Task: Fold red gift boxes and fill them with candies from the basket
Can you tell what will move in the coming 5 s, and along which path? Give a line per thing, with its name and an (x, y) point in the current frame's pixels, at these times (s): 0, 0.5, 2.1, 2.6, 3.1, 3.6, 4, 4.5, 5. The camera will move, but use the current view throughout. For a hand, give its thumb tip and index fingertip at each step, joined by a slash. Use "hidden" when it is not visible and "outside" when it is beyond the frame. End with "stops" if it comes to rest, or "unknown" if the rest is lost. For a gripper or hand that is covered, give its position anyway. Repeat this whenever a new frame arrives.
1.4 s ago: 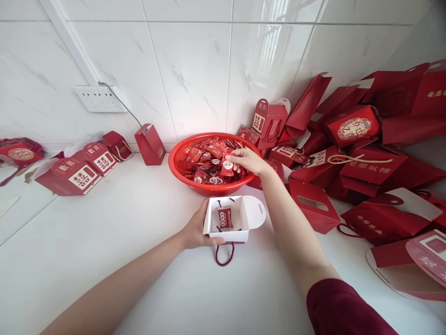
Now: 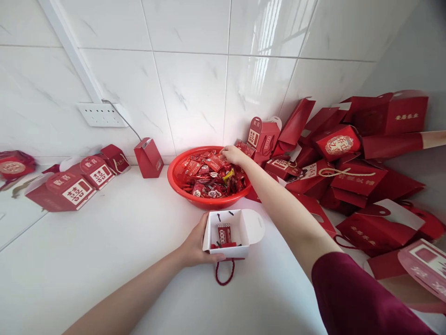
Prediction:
red gift box with cord handle: (229, 234) (228, 236) (230, 234) (230, 235) (230, 234) (231, 235) (231, 235) (234, 237) (238, 250)
red polka-dot candy packet: hidden hidden hidden (222, 174) (225, 177) (227, 179) (230, 173) (241, 183) (244, 248)
left hand: (225, 261)/(221, 215) (224, 262)/(221, 216) (225, 260)/(221, 215) (224, 261)/(221, 216) (225, 259)/(222, 215) (225, 259)/(223, 216) (226, 262)/(223, 217) (230, 269)/(223, 217) (223, 269)/(221, 210)

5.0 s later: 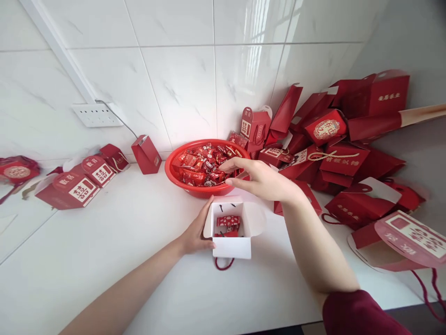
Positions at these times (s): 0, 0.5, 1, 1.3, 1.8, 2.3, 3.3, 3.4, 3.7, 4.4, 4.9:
red gift box with cord handle: (230, 228) (233, 228) (243, 229) (241, 244) (239, 253) (239, 254) (228, 236) (228, 235) (221, 243) (152, 230) (49, 228)
left hand: (216, 244)/(215, 196) (198, 215)/(207, 207) (224, 260)/(210, 201) (189, 225)/(192, 198) (215, 269)/(230, 227) (232, 289)/(231, 247) (213, 230)/(221, 209) (213, 229)/(224, 214) (217, 234)/(226, 219) (168, 234)/(169, 217) (54, 224)/(51, 212)
right hand: (230, 178)/(221, 172) (272, 210)/(264, 186) (269, 193)/(252, 192) (265, 205)/(262, 208) (283, 252)/(253, 234) (261, 276)/(254, 248) (243, 249)/(233, 235) (243, 247)/(232, 234) (236, 266)/(222, 237) (245, 252)/(233, 249) (244, 248)/(234, 250)

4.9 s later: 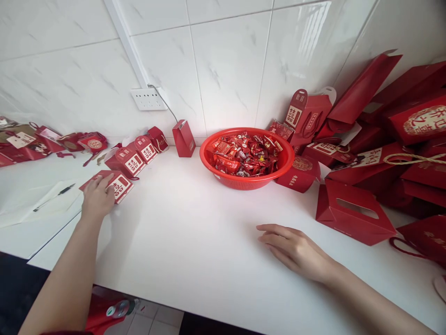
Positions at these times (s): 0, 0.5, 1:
red gift box with cord handle: (110, 186) (111, 179) (83, 206)
left hand: (113, 184)/(112, 175) (116, 182)/(109, 170) (115, 193)/(88, 190)

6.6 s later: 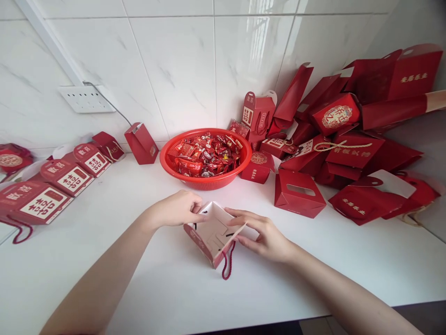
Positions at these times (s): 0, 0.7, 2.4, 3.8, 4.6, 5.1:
red gift box with cord handle: (215, 234) (225, 227) (231, 219) (230, 211) (230, 212) (220, 221)
left hand: (209, 219)/(192, 215) (214, 206)/(216, 203) (228, 248)/(226, 186) (229, 232)/(224, 190) (227, 234)/(228, 193) (219, 241)/(215, 204)
right hand: (237, 239)/(227, 227) (242, 240)/(230, 225) (250, 223)/(236, 199) (247, 227)/(248, 184) (238, 234)/(239, 191) (243, 226)/(232, 191)

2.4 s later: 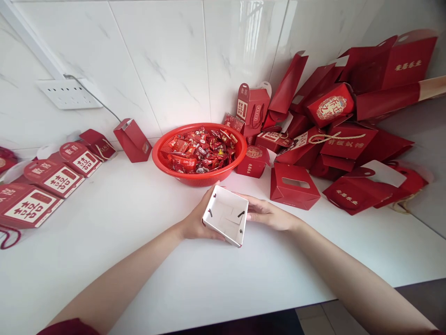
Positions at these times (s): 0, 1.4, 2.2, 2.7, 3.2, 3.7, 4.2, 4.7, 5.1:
red gift box with cord handle: (226, 215) (225, 207) (225, 208) (215, 218) (212, 217) (210, 211) stops
left hand: (223, 244)/(220, 182) (224, 229)/(218, 186) (223, 230)/(222, 189) (215, 238)/(210, 200) (211, 239)/(205, 199) (209, 233)/(205, 196) stops
right hand: (245, 218)/(231, 195) (242, 222)/(242, 180) (233, 230)/(233, 187) (238, 222)/(227, 187) (202, 168)/(206, 177) (209, 167)/(202, 163) (202, 175)/(201, 175) (206, 170)/(194, 165) (206, 168)/(197, 168)

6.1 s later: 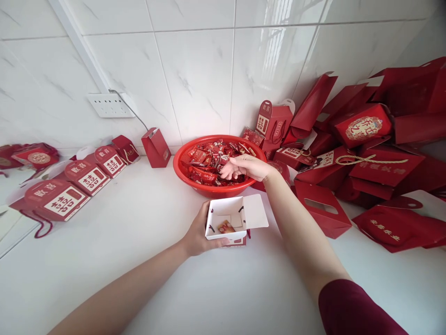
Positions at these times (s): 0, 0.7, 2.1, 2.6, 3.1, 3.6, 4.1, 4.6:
red gift box with cord handle: (229, 221) (231, 222) (234, 230) (232, 223) (230, 221) stops
dark red candy packet with white emblem: hidden (239, 162) (247, 155) (220, 228) stops
left hand: (229, 242)/(223, 205) (228, 248)/(224, 206) (229, 259)/(215, 206) (230, 250)/(221, 201) (230, 245)/(223, 203) (229, 245)/(223, 203) (228, 242)/(222, 202) (228, 241)/(222, 203)
right hand: (229, 159)/(222, 174) (245, 165)/(241, 168) (281, 160)/(260, 159) (243, 186)/(233, 193) unknown

